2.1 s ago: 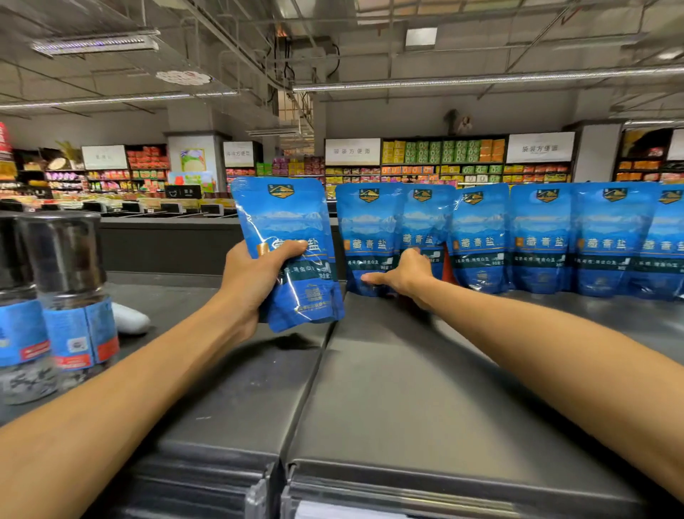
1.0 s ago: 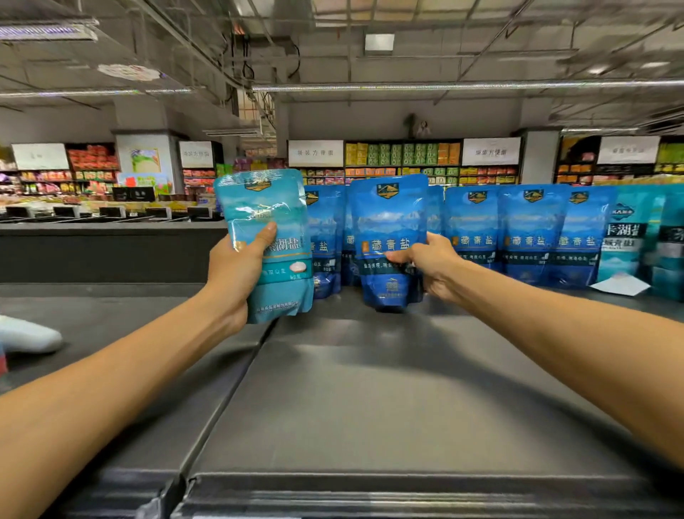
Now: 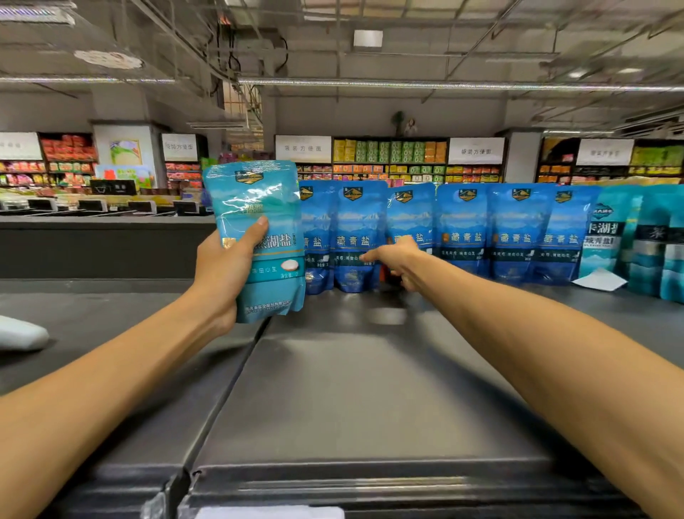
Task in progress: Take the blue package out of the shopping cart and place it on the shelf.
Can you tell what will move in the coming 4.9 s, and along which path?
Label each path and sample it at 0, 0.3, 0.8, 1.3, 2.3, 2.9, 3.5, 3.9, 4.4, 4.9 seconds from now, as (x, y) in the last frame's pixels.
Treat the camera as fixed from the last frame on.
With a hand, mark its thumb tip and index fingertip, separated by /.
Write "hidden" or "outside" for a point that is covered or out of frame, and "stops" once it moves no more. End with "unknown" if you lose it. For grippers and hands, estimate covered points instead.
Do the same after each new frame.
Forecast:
teal salt pouch: (260, 240) (288, 236) (479, 285) outside outside outside outside stops
left hand: (266, 220)/(266, 218) (298, 215)/(299, 212) (497, 247)/(495, 238) outside outside outside outside outside unknown
right hand: (359, 258)/(383, 254) (333, 223)/(336, 245) (460, 337)/(462, 287) outside outside/(596, 478) outside outside unknown

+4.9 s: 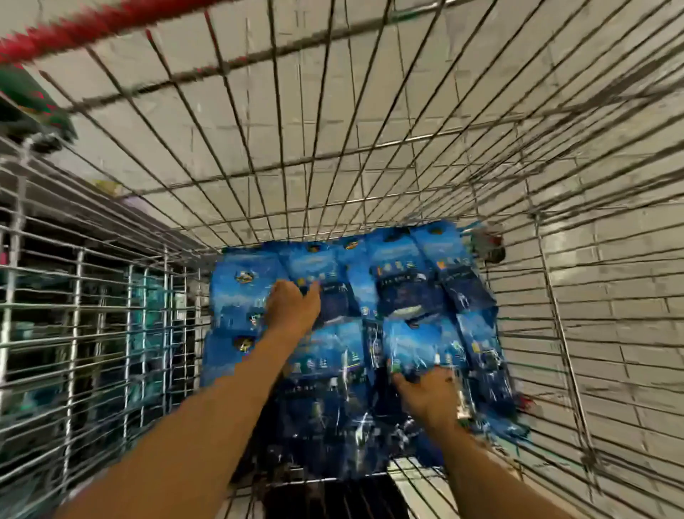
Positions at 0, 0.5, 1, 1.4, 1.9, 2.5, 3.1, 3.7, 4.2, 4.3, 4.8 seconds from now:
blue salt pouch: (318, 280) (321, 280) (313, 300) hidden hidden hidden hidden hidden hidden hidden hidden
blue salt pouch: (419, 362) (427, 368) (434, 393) hidden hidden hidden hidden hidden hidden hidden hidden
left hand: (315, 279)/(298, 296) (334, 283)/(317, 283) (325, 311)/(304, 285) unknown
right hand: (388, 371)/(424, 383) (379, 391)/(430, 389) (423, 404)/(442, 373) unknown

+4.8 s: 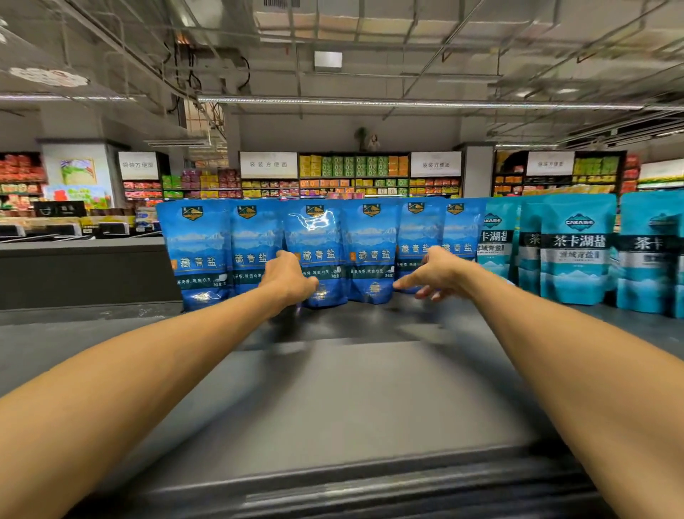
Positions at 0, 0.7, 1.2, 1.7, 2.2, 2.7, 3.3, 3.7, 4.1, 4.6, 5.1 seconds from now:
blue salt pouch: hidden hidden hidden hidden outside outside hidden outside (565, 303) (414, 251) (421, 254)
blue salt pouch: hidden hidden hidden hidden hidden hidden hidden hidden outside (493, 250) (489, 253)
left hand: (314, 279)/(288, 269) outside unknown
right hand: (392, 285)/(416, 267) outside unknown

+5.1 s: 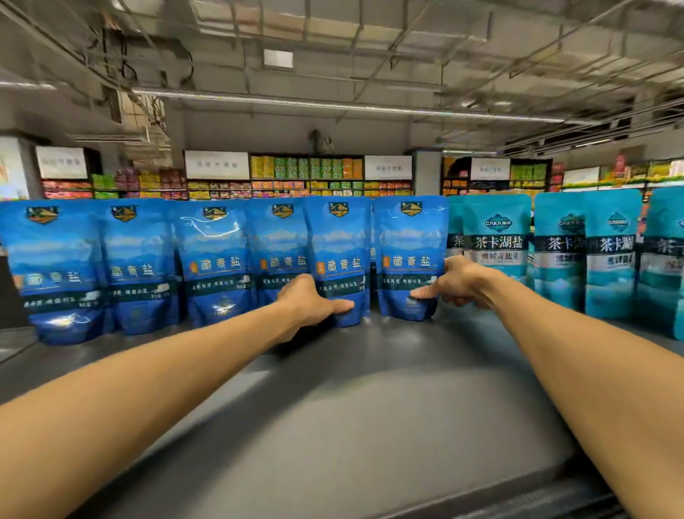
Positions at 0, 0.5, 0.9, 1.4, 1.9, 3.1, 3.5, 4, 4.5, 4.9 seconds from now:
blue salt pouch: (215, 262) (215, 262) (215, 262) (215, 262) (209, 264) (195, 263) (193, 264) (184, 264) (174, 264) (161, 256)
blue salt pouch: (410, 257) (396, 251) stops
left hand: (352, 303)/(321, 298) (356, 298)/(325, 271) (348, 296)/(325, 298) (239, 296)/(205, 307) (229, 303)/(200, 314) (221, 318)/(183, 314) (221, 320)/(185, 310) (196, 293)/(188, 305) (202, 302)/(183, 311) (184, 290)/(168, 317)
right hand: (411, 293)/(416, 285) (395, 288)/(411, 278) (391, 285)/(408, 282) (352, 286)/(373, 283) (232, 296)/(258, 306) (222, 312)/(256, 305) (226, 322)/(254, 311) (226, 313)/(247, 294) (220, 312)/(250, 306) (224, 312)/(253, 312)

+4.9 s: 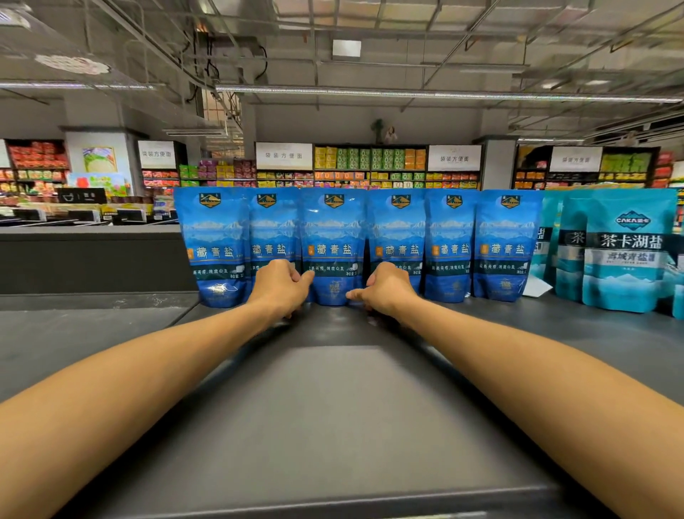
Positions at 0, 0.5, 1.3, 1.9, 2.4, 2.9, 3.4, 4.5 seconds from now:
left hand: (311, 269)/(298, 293) (363, 234)/(365, 263) unknown
right hand: (345, 292)/(369, 295) (425, 271)/(425, 282) unknown

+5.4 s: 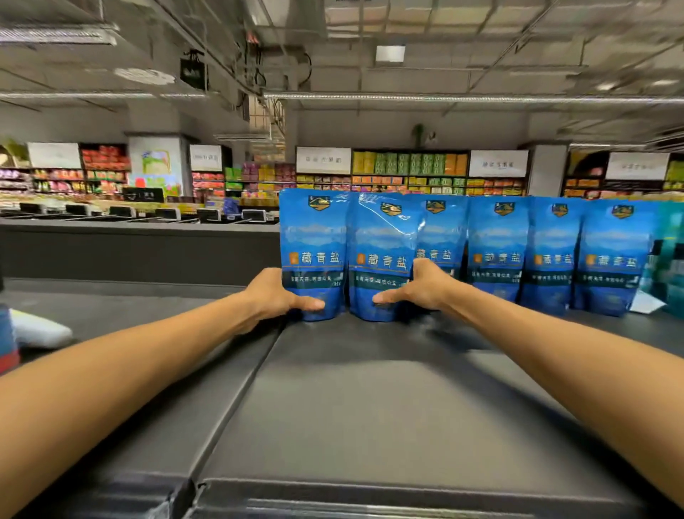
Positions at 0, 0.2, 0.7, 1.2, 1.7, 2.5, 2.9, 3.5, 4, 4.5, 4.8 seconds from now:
left hand: (325, 306)/(318, 286) (325, 303)/(313, 283) (329, 308)/(308, 289) (349, 257)/(340, 262) outside unknown
right hand: (370, 299)/(388, 289) (371, 297)/(397, 281) (368, 299)/(399, 285) (458, 293)/(472, 311) outside unknown

